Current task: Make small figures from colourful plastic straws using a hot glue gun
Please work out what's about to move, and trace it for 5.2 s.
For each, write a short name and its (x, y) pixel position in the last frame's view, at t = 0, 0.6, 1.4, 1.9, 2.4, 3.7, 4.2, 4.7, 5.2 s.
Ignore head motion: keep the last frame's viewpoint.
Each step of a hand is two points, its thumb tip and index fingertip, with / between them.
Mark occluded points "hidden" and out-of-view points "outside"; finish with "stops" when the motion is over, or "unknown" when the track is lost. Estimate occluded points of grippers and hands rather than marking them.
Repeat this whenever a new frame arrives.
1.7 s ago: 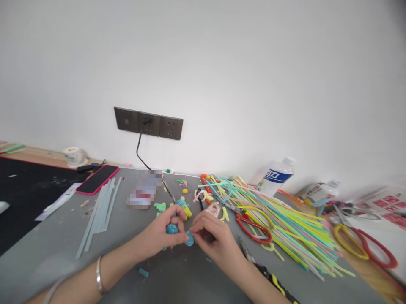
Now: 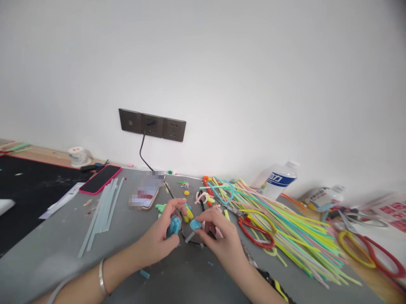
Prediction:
blue pipe-cleaner figure body: (174, 226) (182, 235) (182, 219) (184, 240) (186, 231) (167, 233) (166, 232) (165, 243) (165, 257)
small blue pipe-cleaner coil: (195, 225) (188, 233) (183, 228) (189, 237) hidden hidden (234, 216) stops
long blue pipe cleaner: (228, 187) (228, 187) (228, 187) (228, 187) (228, 187) (185, 183) (207, 193) (220, 187) (209, 194)
left hand: (179, 233)/(186, 205) (188, 242)/(192, 202) (187, 230)/(180, 189) (193, 252)/(190, 200) (190, 242)/(191, 199) (183, 215)/(182, 214) (181, 213)/(181, 215) (191, 226)/(193, 223) (197, 249)/(195, 251)
right hand: (197, 227)/(196, 225) (189, 237)/(189, 230) (227, 224)/(223, 219) (191, 240)/(187, 232) (225, 204)/(225, 204) (209, 197)/(205, 186) (191, 211)/(193, 215) (218, 211)/(214, 213) (218, 224)/(220, 232)

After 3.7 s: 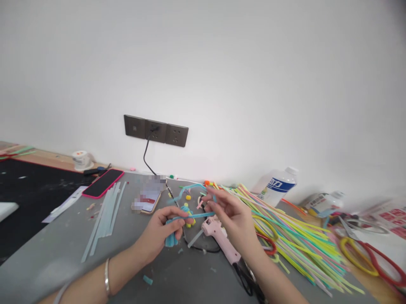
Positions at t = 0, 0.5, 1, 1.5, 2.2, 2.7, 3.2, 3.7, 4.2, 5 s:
blue pipe-cleaner figure body: (171, 237) (170, 236) (168, 247) (169, 262) (169, 255) (166, 259) (164, 258) (168, 257) (171, 244) (165, 251)
long blue pipe cleaner: (189, 187) (210, 198) (223, 192) (212, 199) (212, 194) (233, 211) (230, 208) (236, 220) (215, 289) (246, 255)
left hand: (186, 220)/(186, 218) (185, 218)/(184, 219) (194, 231)/(195, 227) (201, 253)/(198, 256) (198, 238)/(193, 245) (198, 248)/(193, 248) (193, 257)/(186, 255) (196, 248)/(186, 248) (189, 220)/(183, 231) (193, 233)/(185, 243)
right hand: (212, 201)/(208, 191) (194, 215)/(196, 219) (221, 216)/(217, 218) (222, 228)/(224, 236) (212, 223)/(205, 221) (194, 238)/(193, 234) (194, 242)/(194, 233) (195, 234)/(201, 232) (192, 235)/(197, 244) (196, 236)/(196, 240)

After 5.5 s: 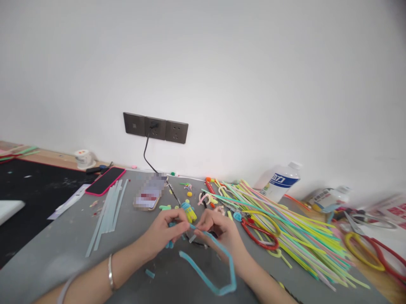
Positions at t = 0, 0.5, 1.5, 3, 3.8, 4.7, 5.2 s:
long blue pipe cleaner: (232, 274) (241, 260) (215, 256) (209, 298) (232, 283) (225, 279) (188, 288)
left hand: (192, 223)/(184, 234) (190, 218)/(186, 233) (186, 232)/(182, 240) (190, 224)/(181, 236) (194, 227)/(188, 236) (196, 230)/(187, 238) (191, 219)/(184, 233)
right hand: (193, 233)/(204, 238) (197, 226)/(198, 227) (195, 232)/(203, 238) (193, 234)/(200, 244) (194, 226)/(201, 235) (197, 227)/(198, 235) (187, 233)/(184, 252)

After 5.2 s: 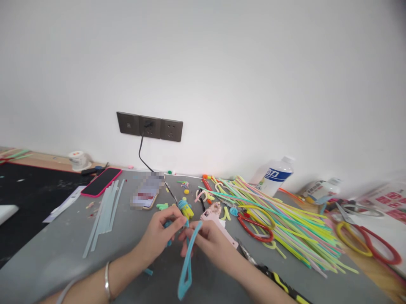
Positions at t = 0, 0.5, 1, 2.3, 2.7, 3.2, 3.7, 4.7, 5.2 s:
long blue pipe cleaner: (185, 283) (222, 269) (190, 290) (182, 251) (181, 256) (180, 263) (183, 271) (210, 275) (184, 270)
left hand: (187, 216)/(181, 230) (187, 216)/(184, 227) (189, 221)/(181, 229) (187, 219)/(193, 222) (187, 219)/(192, 223) (186, 218)/(192, 223) (186, 218)/(191, 225) (189, 225)/(185, 231) (189, 218)/(184, 228)
right hand: (183, 229)/(180, 248) (190, 222)/(189, 236) (185, 228)/(183, 246) (196, 223)/(197, 228) (196, 232)/(199, 235) (194, 237)/(197, 240) (195, 243)/(198, 246) (189, 226)/(195, 232) (187, 228)/(189, 235)

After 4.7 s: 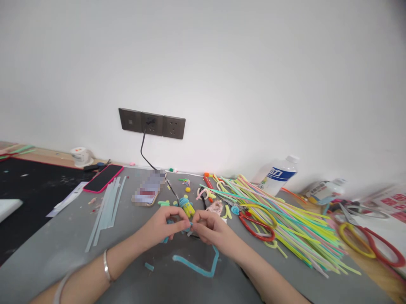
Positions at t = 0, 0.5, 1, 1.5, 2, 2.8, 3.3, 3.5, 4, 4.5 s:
blue pipe-cleaner figure body: (167, 232) (168, 227) (167, 230) (167, 230) (167, 229) (170, 227) (167, 229) (168, 230) (168, 223) (167, 225)
long blue pipe cleaner: (211, 272) (185, 266) (209, 250) (210, 260) (190, 251) (206, 249) (192, 250) (184, 247) (203, 247) (193, 249)
left hand: (191, 222)/(186, 228) (191, 215)/(185, 225) (185, 205)/(187, 218) (188, 213)/(182, 222) (184, 206)/(184, 218) (189, 234)/(186, 236) (190, 217)/(183, 226) (190, 218)/(183, 227) (189, 222)/(187, 223) (185, 213)/(183, 223)
right hand: (190, 223)/(196, 229) (188, 225)/(190, 232) (193, 215)/(193, 223) (192, 216)/(197, 228) (191, 220)/(187, 229) (193, 222)/(192, 226) (190, 225)/(196, 229) (185, 231)/(194, 236) (194, 218)/(192, 222) (188, 223)/(193, 230)

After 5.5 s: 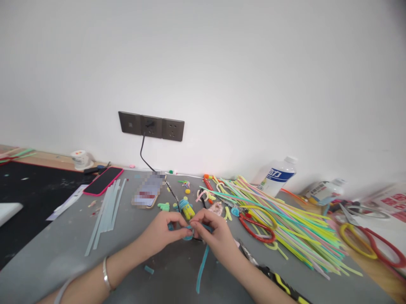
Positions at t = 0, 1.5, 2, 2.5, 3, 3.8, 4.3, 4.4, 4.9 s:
blue pipe-cleaner figure body: (170, 229) (169, 230) (164, 220) (167, 212) (181, 221) (183, 221) (183, 218) stops
long blue pipe cleaner: (206, 250) (189, 242) (197, 239) (201, 241) (198, 240) (196, 245) (195, 243) (196, 242) (189, 237)
left hand: (191, 230)/(188, 236) (190, 219)/(186, 225) (173, 199)/(177, 198) (175, 199)/(177, 198) (187, 226)/(191, 211) (188, 227)/(196, 216) (189, 225)/(191, 204) (189, 225)/(189, 199) (188, 228)/(185, 191)
right hand: (191, 220)/(193, 228) (187, 228)/(193, 231) (197, 218)/(201, 225) (198, 219)/(203, 226) (195, 219)/(198, 226) (190, 226)/(198, 231) (191, 225)/(196, 228) (191, 224)/(196, 227) (188, 229)/(192, 226)

